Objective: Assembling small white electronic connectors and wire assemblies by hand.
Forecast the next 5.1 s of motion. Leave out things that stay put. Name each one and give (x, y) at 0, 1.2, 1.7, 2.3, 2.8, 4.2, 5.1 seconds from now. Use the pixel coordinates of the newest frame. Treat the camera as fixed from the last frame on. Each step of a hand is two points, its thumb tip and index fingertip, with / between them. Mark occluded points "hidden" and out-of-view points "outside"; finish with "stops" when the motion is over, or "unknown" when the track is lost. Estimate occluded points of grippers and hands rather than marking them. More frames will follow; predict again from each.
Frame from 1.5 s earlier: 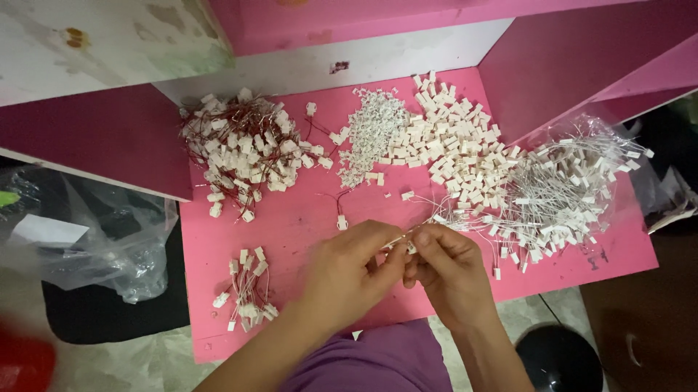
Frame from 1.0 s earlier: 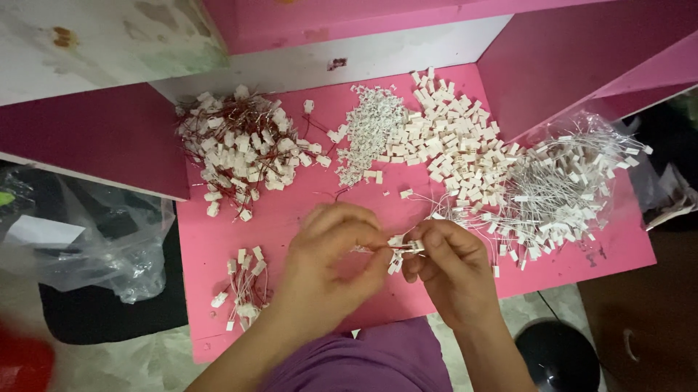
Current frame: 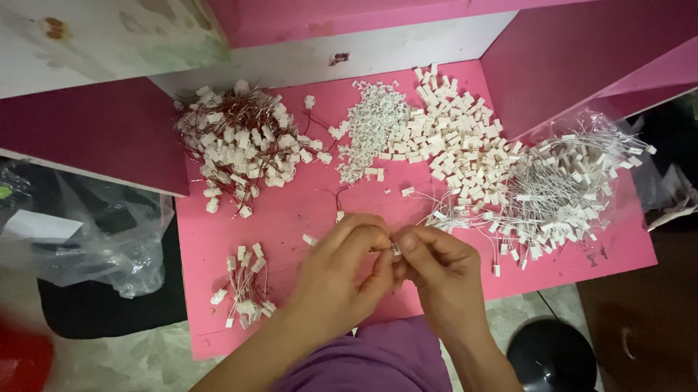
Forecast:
white connector assembly with red and white wires: (395, 249) (392, 255) (393, 255) (392, 256) (389, 253) (382, 245) (361, 261)
left hand: (389, 259)/(384, 245) (382, 263)/(381, 252) (385, 262)/(384, 251) (380, 264)/(381, 253) (386, 202)/(383, 193) (373, 254)/(377, 234) (352, 276)/(357, 252)
right hand: (410, 240)/(398, 238) (405, 248)/(391, 246) (408, 248)/(394, 245) (405, 248)/(392, 246) (412, 244)/(401, 245) (405, 236)/(397, 233) (384, 252)/(381, 250)

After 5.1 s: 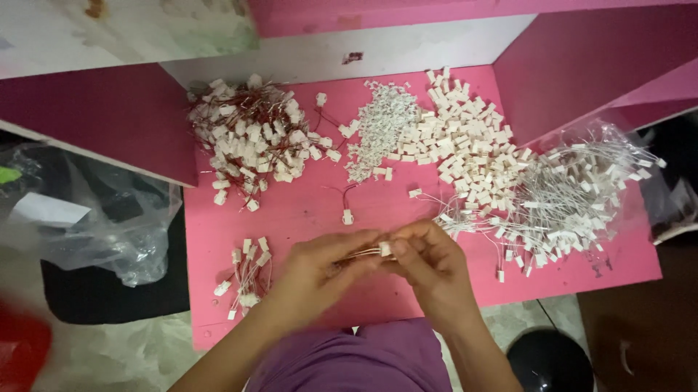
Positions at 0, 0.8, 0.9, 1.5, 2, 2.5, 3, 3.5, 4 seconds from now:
white connector assembly with red and white wires: (377, 250) (270, 272) stops
white plug with red wires: (348, 216) (348, 216) (348, 216) (365, 230) (345, 238) (334, 245) (338, 247) (375, 273) (370, 252)
white rectangular connector housing: (378, 171) (378, 171) (378, 171) (378, 171) (378, 171) (378, 167) (415, 229) (414, 243) (411, 238)
left hand: (370, 264)/(376, 241) (261, 250)/(257, 242) (291, 224)/(290, 221) (362, 232)/(362, 226) (343, 202)/(349, 204) (349, 205)/(355, 203) (368, 239)/(369, 229) (384, 265)/(380, 248) (379, 269)/(387, 226)
right hand: (401, 242)/(398, 240) (417, 220)/(411, 216) (417, 220)/(411, 217) (364, 246)/(363, 240) (393, 190)/(393, 181) (384, 180)/(385, 172) (419, 240)/(407, 223) (417, 254)/(399, 237) (418, 243)/(402, 234)

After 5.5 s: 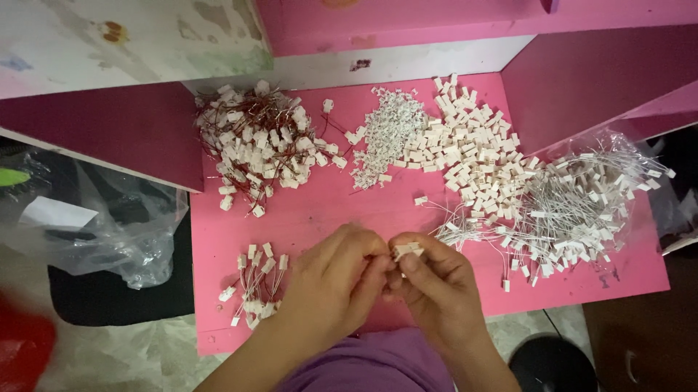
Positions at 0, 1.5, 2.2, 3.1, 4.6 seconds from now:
white plug with red wires: (389, 259) (394, 258) (395, 244) (388, 246) (397, 244)
white rectangular connector housing: (408, 250) (416, 252) (410, 243) (408, 244) (428, 255)
left hand: (384, 262)/(376, 250) (373, 246)/(376, 241) (393, 248)/(401, 234) (393, 252)/(400, 235) (395, 208)/(395, 203)
right hand: (411, 259)/(397, 243) (413, 254)/(408, 254) (416, 240)/(408, 237) (424, 239)/(415, 238) (427, 238)/(424, 228)

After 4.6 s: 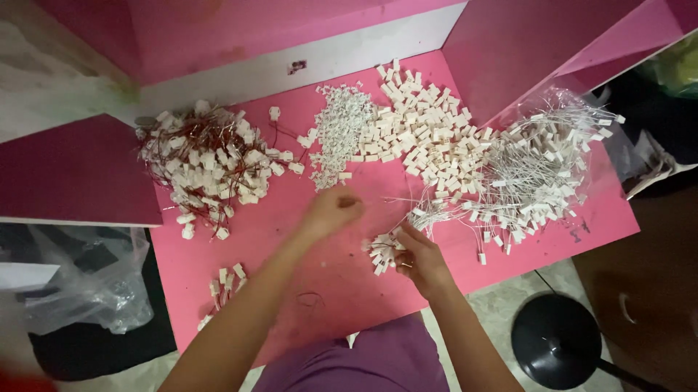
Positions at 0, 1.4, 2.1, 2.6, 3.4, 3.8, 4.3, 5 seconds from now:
white plug with red wires: (370, 246) (400, 270) (373, 326) (360, 311) (358, 298) (391, 274) (385, 267) (350, 221)
white rectangular connector housing: (401, 253) (449, 275) (422, 289) (399, 289) (423, 270) (424, 271) (423, 270) (422, 251)
white plug with white wires: hidden (417, 242) (394, 239) (333, 294) (371, 251) (389, 251) (393, 251) (350, 267)
left hand: (362, 210)/(362, 205) (421, 231)/(429, 235) (402, 258)/(407, 257) (376, 223)/(389, 218) (383, 264)/(384, 256) (379, 262)/(386, 266) (373, 257)/(384, 255) (374, 272)/(369, 261)
right hand: (398, 236)/(395, 225) (443, 255)/(428, 258) (411, 263)/(392, 270) (387, 275)/(378, 272) (425, 241)/(418, 239) (423, 243)/(415, 238) (421, 242)/(413, 238) (430, 256)/(415, 245)

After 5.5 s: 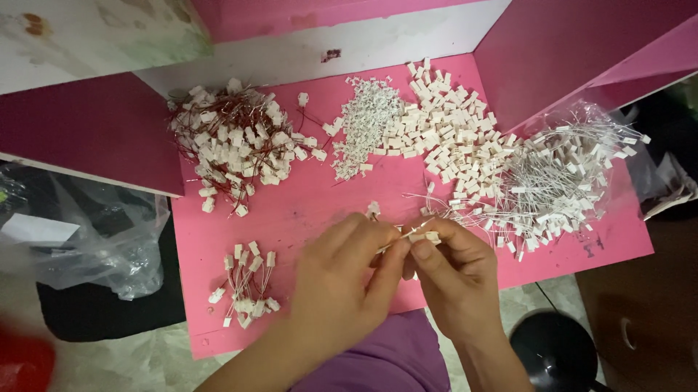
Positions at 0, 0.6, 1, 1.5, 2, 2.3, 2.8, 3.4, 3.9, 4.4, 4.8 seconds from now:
white plug with red wires: (374, 210) (380, 204) (362, 205) (363, 236) (363, 264) (351, 243) (381, 231) (340, 227) (349, 242) (266, 280) (225, 299)
white rectangular connector housing: (425, 237) (428, 243) (425, 247) (411, 247) (390, 260) (388, 256) (386, 242) (382, 221) (377, 233) (349, 258) (236, 270)
white plug with white wires: (393, 242) (380, 254) (396, 251) (375, 252) (347, 275) (340, 265) (367, 242) (345, 230) (352, 244) (246, 283) (192, 303)
left hand: (399, 246)/(394, 239) (392, 261)/(397, 244) (382, 260)/(381, 250) (383, 257)/(379, 247) (360, 251)/(363, 245) (354, 192)/(351, 190) (377, 192)/(378, 192) (379, 227)/(380, 211) (369, 248)/(369, 221) (343, 268)/(340, 254) (233, 284)/(226, 276)
right hand: (424, 247)/(415, 230) (427, 246)/(419, 234) (431, 253)/(420, 236) (414, 252)/(399, 241) (393, 258)/(382, 251) (385, 260)/(378, 255) (402, 224)/(391, 230) (393, 217)/(383, 218) (395, 228)/(388, 221) (359, 250)/(356, 253) (393, 180)/(392, 178)

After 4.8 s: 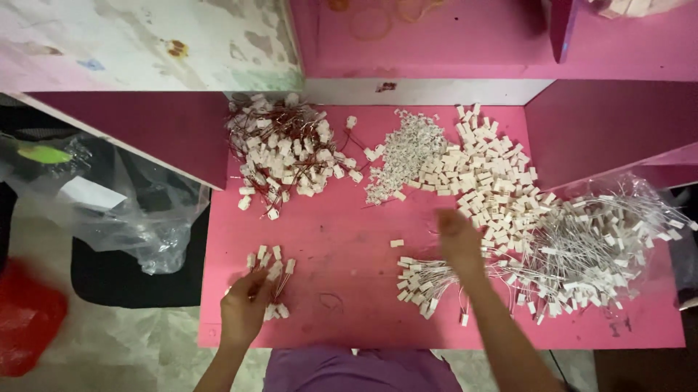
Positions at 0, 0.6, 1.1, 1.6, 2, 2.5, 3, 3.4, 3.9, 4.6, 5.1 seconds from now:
white plug with red wires: hidden hidden hidden (355, 219) (328, 230) stops
small bunch of red-wired white plugs: hidden hidden hidden (372, 212) (386, 252) (380, 251) (391, 231) (391, 239) stops
few white rectangular connector housings: hidden hidden hidden hidden (437, 226) (407, 235) (428, 261) (432, 278) (418, 275) (415, 263) (414, 262)
left hand: (269, 283)/(264, 273) (285, 252)/(282, 247) (324, 169)/(314, 156) (355, 194)/(361, 190) (395, 222)/(398, 213) (386, 217)/(392, 219) (398, 259)/(402, 254) (395, 276)/(390, 274) (391, 285)/(393, 280) (389, 283)/(378, 286) (394, 279)/(390, 283)
right hand: (435, 219)/(434, 216) (464, 185)/(477, 168) (442, 198)/(452, 182) (457, 181)/(449, 183) (441, 208)/(426, 205) (404, 250)/(396, 251) (430, 250)/(409, 232) (437, 261)/(423, 247) (424, 257)/(405, 247) (426, 265)/(419, 247) (421, 267)/(415, 250)

